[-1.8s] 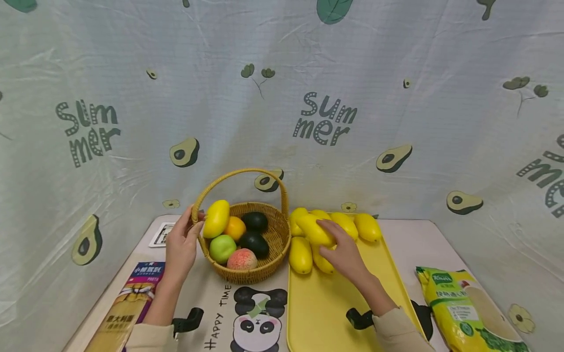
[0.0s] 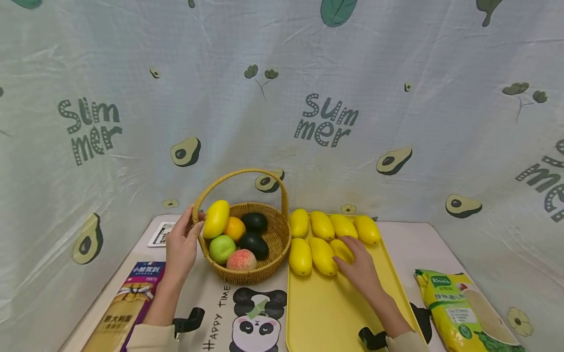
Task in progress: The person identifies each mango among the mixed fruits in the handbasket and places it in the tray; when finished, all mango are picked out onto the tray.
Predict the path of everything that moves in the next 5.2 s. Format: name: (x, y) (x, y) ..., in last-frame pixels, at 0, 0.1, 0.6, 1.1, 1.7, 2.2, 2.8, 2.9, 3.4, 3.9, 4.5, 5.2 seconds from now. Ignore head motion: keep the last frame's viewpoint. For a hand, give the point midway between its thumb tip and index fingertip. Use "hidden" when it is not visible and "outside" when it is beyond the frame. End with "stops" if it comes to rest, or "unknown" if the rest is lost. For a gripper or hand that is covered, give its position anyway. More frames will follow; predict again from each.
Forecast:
yellow mango: (216, 219) (216, 219) (216, 219) (216, 219) (216, 219) (215, 220) (215, 220) (214, 220) (219, 219) (230, 218) (232, 223) (237, 227)
right hand: (332, 247) (325, 245) (280, 233) (242, 227) (219, 221) (211, 217) (203, 223) (204, 224) (211, 219) (227, 215) (232, 219) (239, 227)

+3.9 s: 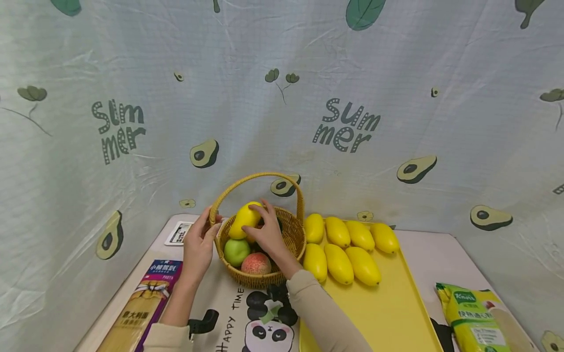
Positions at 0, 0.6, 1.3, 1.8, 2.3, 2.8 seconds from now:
yellow mango: (245, 220) (247, 225) (252, 230) (275, 231) (305, 238) (344, 242)
right hand: (242, 217) (247, 221) (254, 229) (272, 229) (302, 238) (342, 243)

